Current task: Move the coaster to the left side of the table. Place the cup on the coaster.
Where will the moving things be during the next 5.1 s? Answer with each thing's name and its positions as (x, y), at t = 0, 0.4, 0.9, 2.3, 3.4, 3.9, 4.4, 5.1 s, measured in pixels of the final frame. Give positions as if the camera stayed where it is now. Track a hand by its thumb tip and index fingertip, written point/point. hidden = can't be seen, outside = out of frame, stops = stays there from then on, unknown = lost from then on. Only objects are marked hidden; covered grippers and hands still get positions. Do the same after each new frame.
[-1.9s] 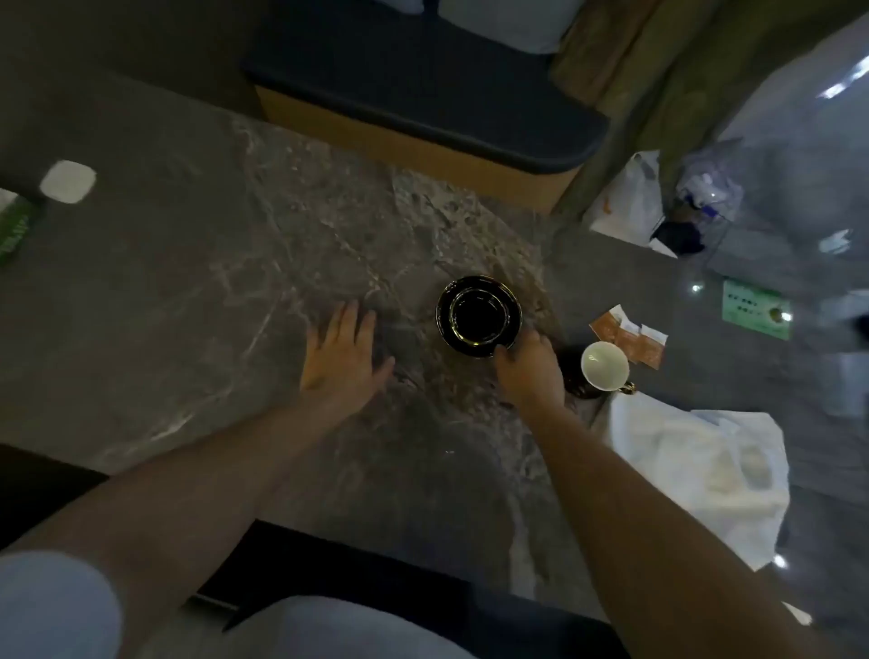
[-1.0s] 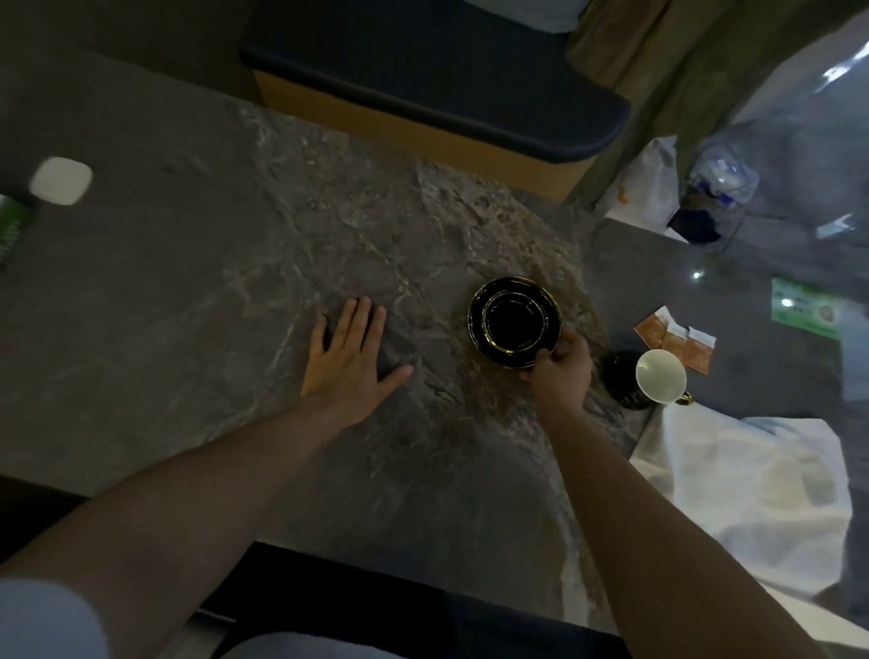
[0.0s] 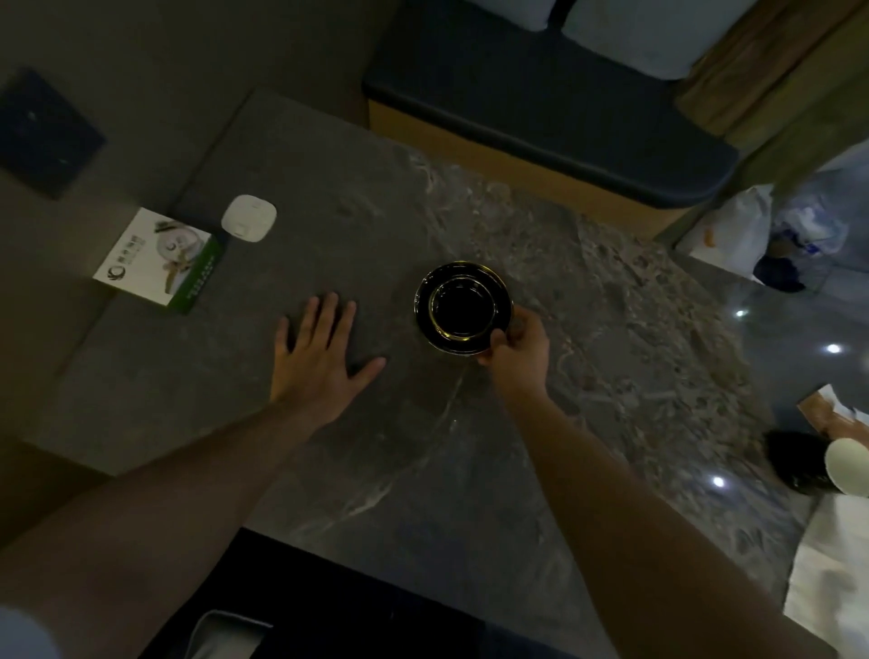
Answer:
black gold-rimmed saucer: (463, 308) (446, 294) stops
black cup with white interior: (835, 466) (835, 466) (835, 466) (835, 466) (835, 465) (839, 464) (721, 427) (499, 313)
left hand: (379, 353)/(345, 301) (378, 354)/(345, 302) (379, 354)/(345, 304) (724, 498)/(689, 435) (705, 488)/(677, 423) (718, 489)/(683, 420) (584, 445)/(572, 400) (394, 373)/(357, 310)
right hand: (500, 339)/(507, 313) (481, 326)/(491, 300) (486, 319)/(496, 309) (841, 525)/outside (822, 484)/(863, 453) (821, 484)/(865, 454) (702, 449)/(742, 421) (474, 331)/(517, 301)

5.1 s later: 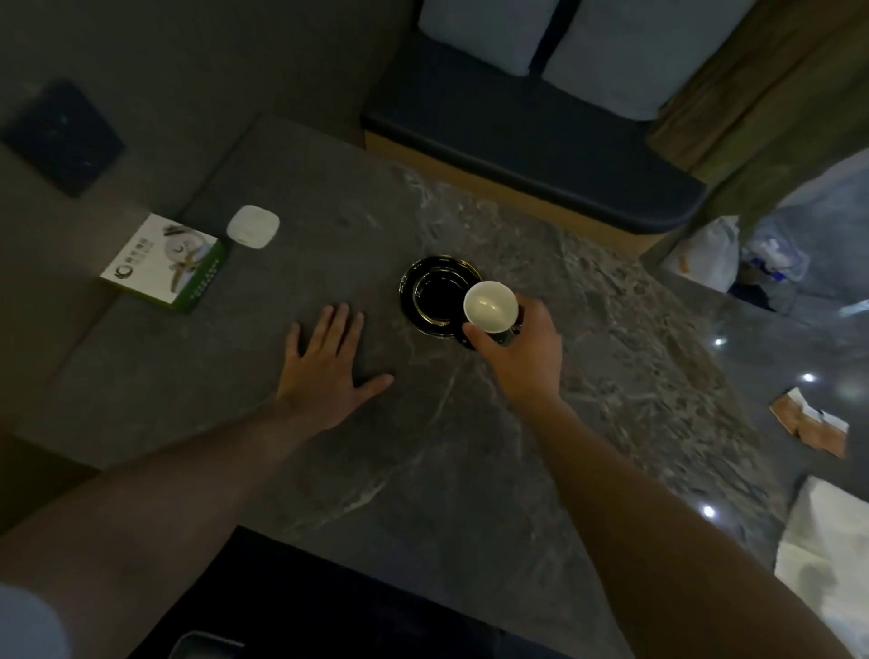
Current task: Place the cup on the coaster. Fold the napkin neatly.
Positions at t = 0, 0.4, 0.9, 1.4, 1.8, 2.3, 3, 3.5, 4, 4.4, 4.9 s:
black cup with white interior: (490, 311) (459, 281) (450, 282) stops
white cloth napkin: (831, 560) (831, 560) (831, 560) (831, 560) (831, 560) (831, 560) (831, 560) (783, 545) (778, 539) (780, 524) (744, 441)
left hand: (389, 371)/(355, 312) (388, 370)/(355, 314) (388, 370)/(355, 315) (388, 371)/(355, 316) (390, 369)/(355, 314) (485, 406)/(474, 371) (754, 535)/(735, 504) outside (845, 627)/(816, 615) (851, 545)/(822, 541) (833, 408)/(802, 411)
right hand: (467, 326)/(507, 301) (436, 296)/(477, 275) (428, 297)/(468, 274) (430, 298)/(472, 272) (454, 321)/(497, 284) (574, 430)/(589, 394) (852, 600)/(852, 567) outside outside outside outside

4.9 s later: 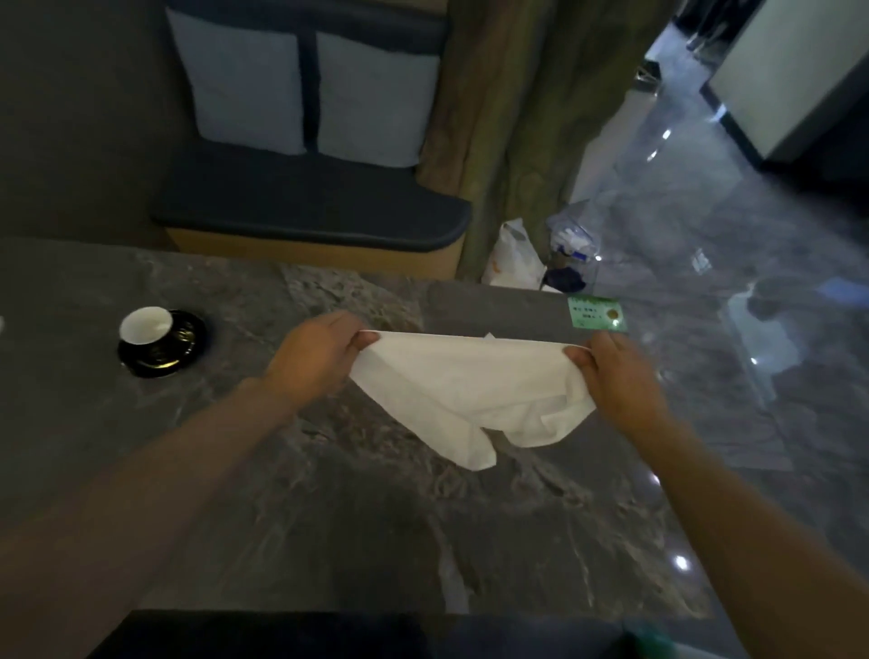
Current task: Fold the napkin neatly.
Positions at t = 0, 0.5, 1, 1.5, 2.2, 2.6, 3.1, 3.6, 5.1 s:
white cloth napkin: (474, 387) (406, 248) (376, 227) (362, 387) (362, 455) (366, 436) (366, 437) (362, 430) (353, 429)
left hand: (364, 332)/(355, 341) (249, 121)/(251, 131) (158, 153)/(171, 169) (207, 433)/(210, 442) (215, 455)/(215, 471) (238, 383)/(242, 389) (249, 375)/(251, 382) (274, 382)/(258, 372) (374, 430)/(360, 391)
right hand: (575, 350)/(588, 362) (560, 166)/(562, 177) (541, 207)/(529, 223) (487, 431)/(483, 444) (483, 456)/(480, 467) (475, 383)/(474, 393) (470, 370)/(468, 378) (439, 386)/(450, 374) (466, 469)/(478, 474)

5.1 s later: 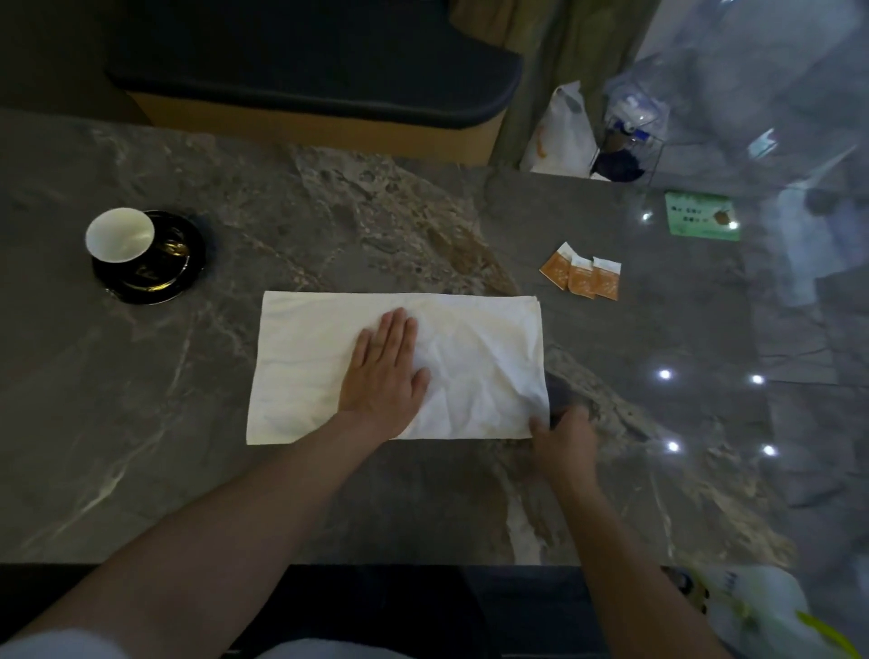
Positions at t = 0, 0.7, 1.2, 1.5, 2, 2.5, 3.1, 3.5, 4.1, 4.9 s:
white cloth napkin: (401, 367) (400, 364) (373, 364) (372, 358) (342, 362) (337, 365) (333, 359) (338, 363) (337, 371) (362, 202)
left hand: (426, 368)/(407, 319) (523, 320)/(497, 314) (516, 325)/(467, 312) (423, 272)/(402, 295) (291, 283)/(297, 305) (274, 302)/(270, 302) (329, 360)/(312, 319) (328, 360)/(293, 316) (327, 302)/(323, 276) (289, 169)/(277, 177)
right hand: (539, 414)/(553, 421) (535, 399)/(524, 397) (413, 390)/(411, 373) (365, 391)/(362, 373) (265, 417)/(265, 393) (242, 430)/(251, 398) (332, 364)/(337, 323) (350, 354)/(380, 305) (390, 298)/(399, 276) (435, 173)/(439, 183)

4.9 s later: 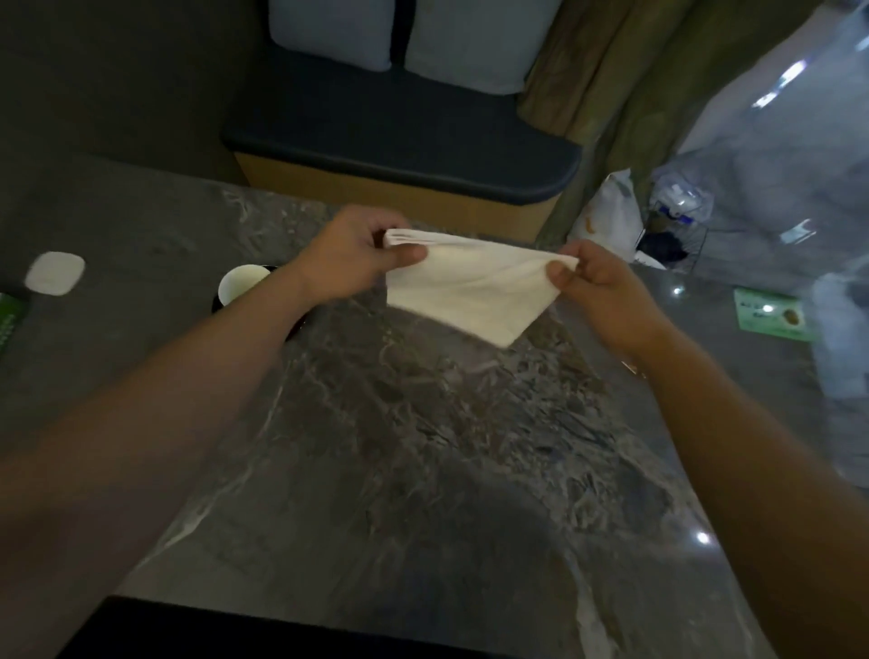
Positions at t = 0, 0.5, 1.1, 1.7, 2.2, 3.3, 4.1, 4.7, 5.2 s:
white cloth napkin: (475, 284) (434, 434) (429, 459) (430, 458) (427, 455) (460, 456) (419, 444) (414, 446) (410, 445)
left hand: (421, 253)/(412, 259) (373, 469)/(383, 465) (369, 423)/(362, 435) (364, 420)/(337, 425) (423, 466)/(402, 417) (463, 466)/(450, 417) (386, 463)/(382, 409) (400, 452)/(393, 403) (398, 454)/(386, 402)
right hand: (549, 267)/(551, 275) (508, 467)/(505, 465) (495, 432)/(502, 437) (505, 428)/(513, 435) (438, 467)/(451, 420) (520, 458)/(518, 452) (408, 446)/(411, 418) (431, 458)/(449, 418) (417, 463)/(450, 414)

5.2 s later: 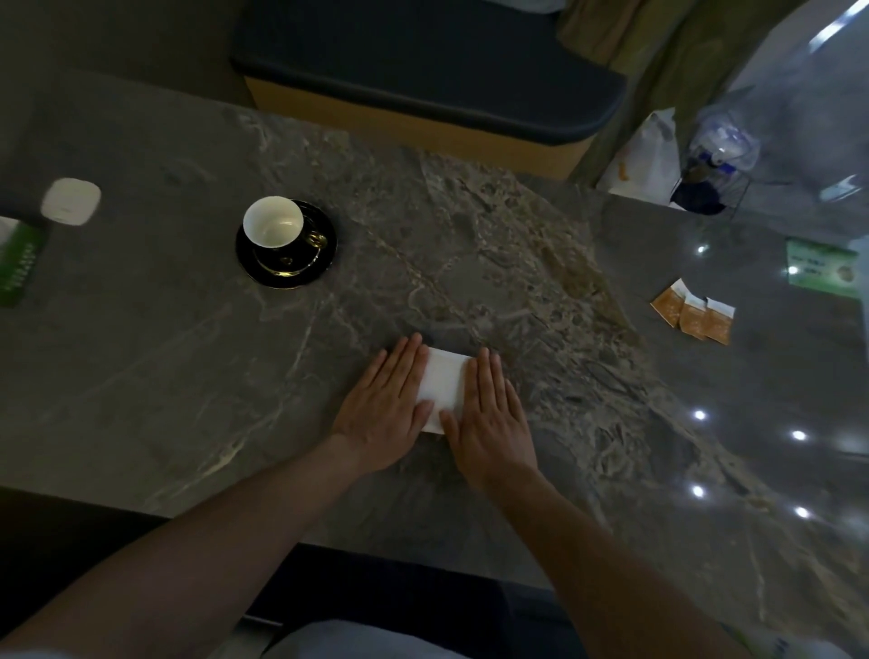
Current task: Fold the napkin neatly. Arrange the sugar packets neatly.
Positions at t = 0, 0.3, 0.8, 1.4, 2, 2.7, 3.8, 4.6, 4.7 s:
white cloth napkin: (441, 390) (446, 392) (447, 403) (398, 404) (266, 347) (255, 326) stops
left hand: (428, 398)/(415, 347) (435, 365)/(424, 333) (436, 373)/(432, 355) (360, 370)/(354, 367) (236, 305)/(232, 299) (219, 297)/(208, 274) (249, 331)/(254, 299) (507, 362)/(490, 349) (547, 364)/(527, 351)
right hand: (447, 408)/(481, 361) (487, 384)/(498, 363) (477, 375)/(483, 372) (429, 374)/(434, 374) (296, 321)/(299, 322) (285, 322)/(299, 312) (288, 343)/(310, 311) (554, 372)/(562, 366) (594, 372)/(598, 367)

